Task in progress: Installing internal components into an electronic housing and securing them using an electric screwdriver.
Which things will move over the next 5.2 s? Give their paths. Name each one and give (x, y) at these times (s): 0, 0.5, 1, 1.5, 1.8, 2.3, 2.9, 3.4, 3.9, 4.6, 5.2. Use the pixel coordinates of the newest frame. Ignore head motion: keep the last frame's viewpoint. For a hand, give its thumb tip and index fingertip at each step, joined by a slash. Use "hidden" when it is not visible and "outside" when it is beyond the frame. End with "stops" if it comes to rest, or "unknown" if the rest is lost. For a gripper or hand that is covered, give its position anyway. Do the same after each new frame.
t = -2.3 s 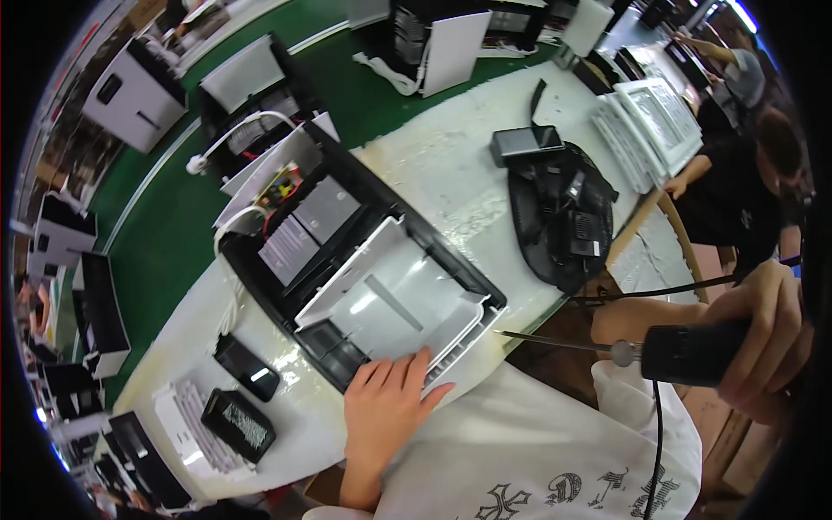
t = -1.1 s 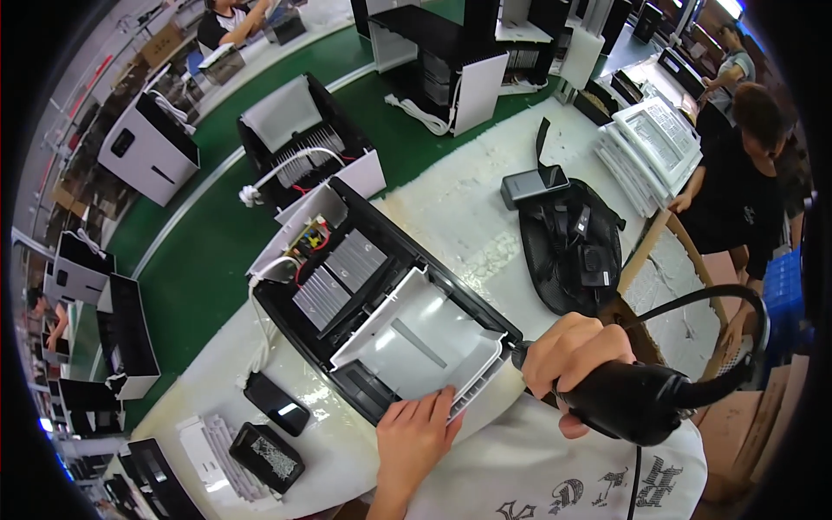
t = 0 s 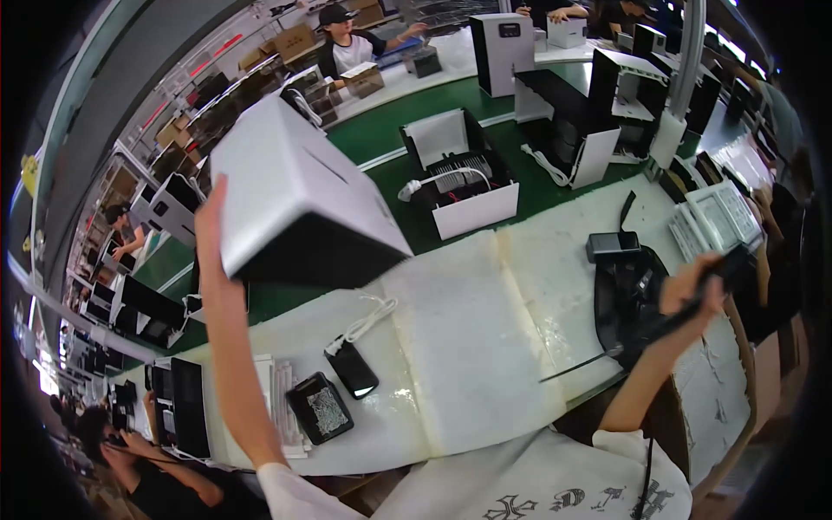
black and white appliance housing: (306, 201) (270, 205) (282, 184) stops
black and white appliance housing: (458, 175) (458, 175) (454, 164) (454, 249) (445, 342) (439, 352) (440, 351) (420, 368) (426, 377) (432, 388) (424, 394)
black and white appliance housing: (566, 127) (566, 127) (566, 127) (566, 127) (566, 127) (561, 123) (583, 134) (616, 181) (646, 211) (681, 248) (684, 242)
black electric screwdriver: (676, 309) (544, 312) (542, 304) (552, 309) (540, 322) stops
left hand: (219, 186)/(230, 193) (208, 189)/(210, 187) (459, 214)/(459, 200) (443, 323)/(442, 311) (429, 455)/(432, 453) (419, 441)/(418, 440) (424, 472)/(421, 471) (414, 460)/(409, 464) (407, 458)/(407, 464) (400, 465)/(406, 463) (395, 473)/(401, 469)
right hand: (710, 282)/(700, 257) (523, 307)/(538, 293) (526, 292)/(534, 279) (536, 291)/(547, 283) (537, 253)/(548, 250) (598, 151)/(602, 151) (626, 142)/(624, 139) (684, 198)/(683, 195) (713, 235)/(709, 231) (738, 305)/(736, 299) (729, 262)/(743, 247)

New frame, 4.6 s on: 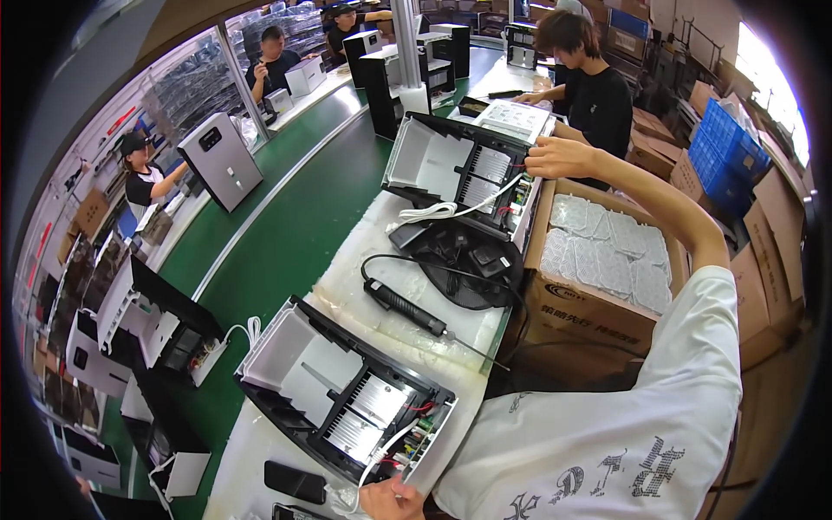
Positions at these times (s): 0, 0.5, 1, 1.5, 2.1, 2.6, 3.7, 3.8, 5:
black and white appliance housing: (345, 396) (345, 400) (343, 406) (335, 418) (323, 429) (334, 423) (318, 437) (319, 437) (312, 451)
left hand: (397, 482)/(403, 479) (400, 490)/(405, 487) (391, 495)/(396, 491) (390, 504)/(396, 502) outside outside (431, 460)/(417, 461) (431, 460)/(418, 461) outside
right hand: (544, 172)/(538, 170) (518, 155)/(523, 136) (519, 130)/(507, 119) (522, 170)/(504, 151) (501, 173)/(491, 148) (452, 243)/(430, 221) (438, 423)/(423, 424) (437, 422)/(423, 423) (421, 264)/(443, 284)

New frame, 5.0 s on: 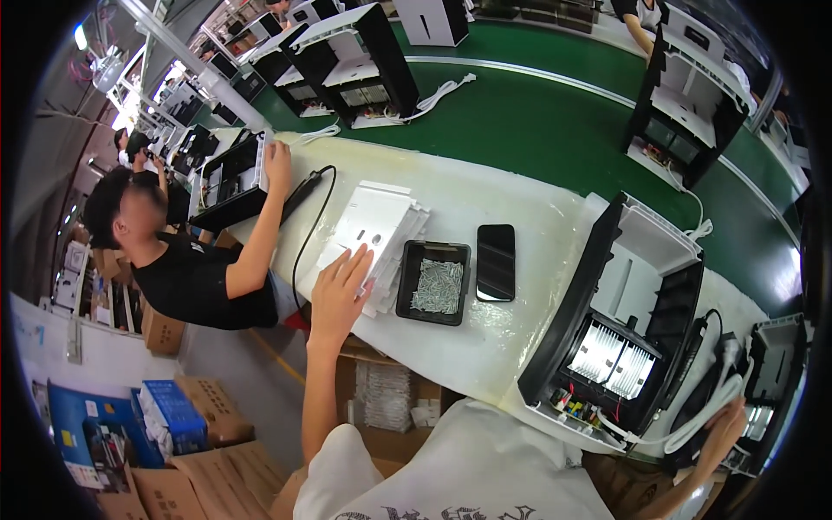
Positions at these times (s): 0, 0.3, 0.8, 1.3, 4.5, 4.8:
black and white appliance housing: (621, 325) (621, 325) (621, 325) (623, 325) (598, 319) (598, 319)
black electric screwdriver: (682, 364) (682, 364) (682, 364) (682, 364) hidden outside
white plastic divider panel: (364, 234) (440, 174) (694, 274) (661, 298) (611, 302) (611, 302)
left hand: (364, 279)/(366, 251) (426, 256)/(434, 236) (593, 319)/(615, 276) (582, 309)/(602, 245) (530, 320)/(535, 307) (413, 290)/(415, 286)
right hand: (741, 407)/(718, 417) (685, 383)/(680, 313) (707, 307)/(716, 284) (687, 336)/(692, 324) unknown

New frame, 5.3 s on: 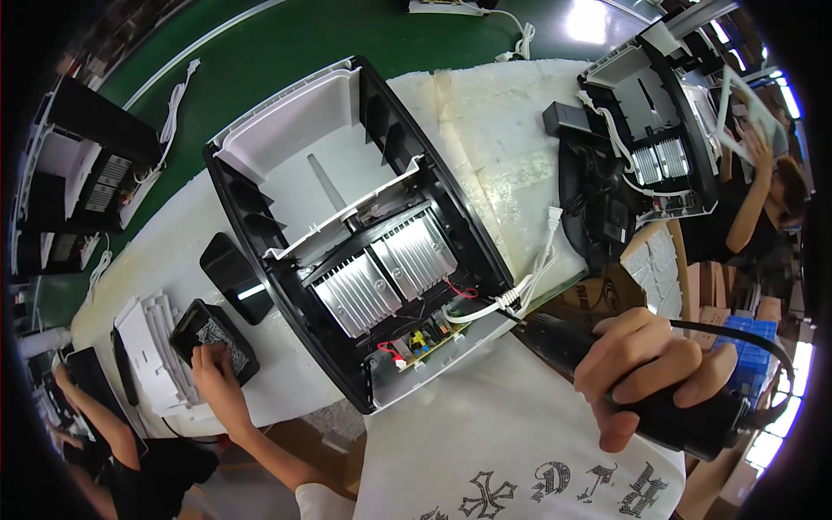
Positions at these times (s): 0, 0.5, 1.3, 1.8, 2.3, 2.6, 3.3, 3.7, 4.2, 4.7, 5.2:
black electric screwdriver: (630, 383) (635, 369) (693, 415) (631, 446) (537, 475) (518, 487) (454, 511) (574, 481) (683, 393) (724, 282) (679, 96)
left hand: (224, 350)/(221, 350) (206, 357)/(203, 349) (326, 417)/(357, 401) (319, 362)/(309, 326) (230, 357)/(223, 348) (234, 354)/(227, 352) (210, 334)/(208, 340) (247, 371)/(255, 368) (319, 416)/(345, 401) (359, 278)/(324, 224) (345, 275)/(334, 231)
right hand: (604, 441)/(687, 384) (599, 434)/(670, 367) (727, 480)/(730, 460) outside/(702, 489) outside outside outside outside (729, 457)/(730, 433) unknown

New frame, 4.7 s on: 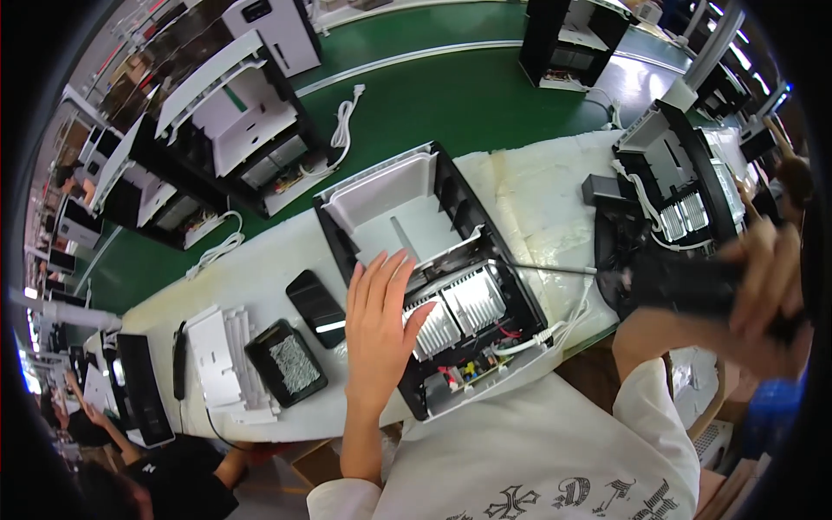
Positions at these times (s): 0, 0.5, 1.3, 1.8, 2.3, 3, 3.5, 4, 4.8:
black and white appliance housing: (432, 279) (428, 271) (422, 278) (417, 285) (442, 268) (434, 276) (434, 276) (434, 276) (370, 262)
black electric screwdriver: (702, 289) (574, 145) (549, 160) (551, 148) (687, 246) (661, 303) (662, 337) (594, 288) (338, 151)
left hand: (431, 309)/(411, 265) (419, 309)/(415, 274) (414, 318)/(412, 283) (412, 359)/(354, 319) (379, 261)/(392, 217) (276, 374)/(272, 369) (401, 354)/(394, 348) (414, 355)/(395, 323) (352, 311)/(346, 288)
right hand: (794, 335)/(792, 320) (598, 121)/(615, 78) (504, 173)/(543, 139) (487, 177)/(511, 135) (767, 311)/(770, 283) (704, 332)/(711, 295) (733, 336)/(721, 311) unknown

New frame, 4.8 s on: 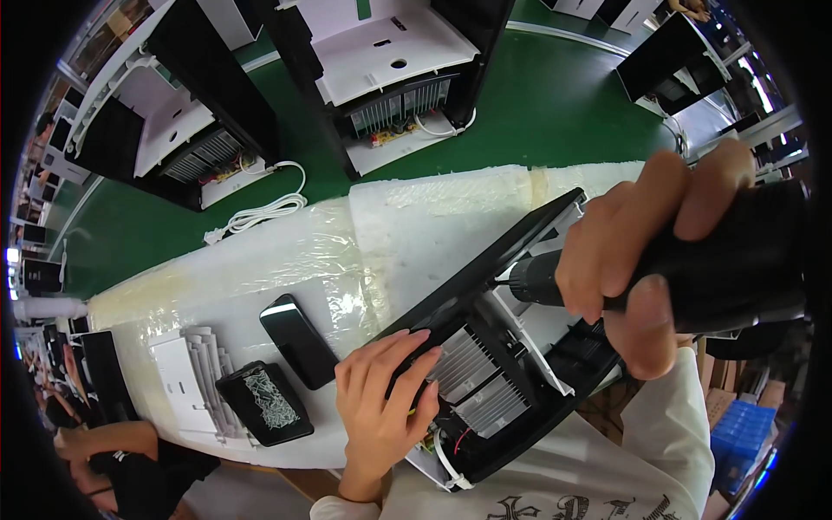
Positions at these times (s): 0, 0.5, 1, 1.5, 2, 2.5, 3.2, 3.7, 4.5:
black and white appliance housing: (494, 344) (426, 341) (483, 378) (427, 374) stops
black electric screwdriver: (670, 266) (611, 272) hidden (712, 423) (662, 486) (657, 496) outside outside outside
left hand: (430, 380)/(433, 354) (380, 448)/(324, 422) (353, 335)/(345, 254) (234, 373)/(233, 372) (247, 400)/(244, 400) (342, 454)/(341, 453) (339, 503)/(365, 487) (249, 410)/(246, 404) (234, 405)/(235, 403)
right hand: (620, 320)/(699, 187) (539, 335)/(617, 202) unknown

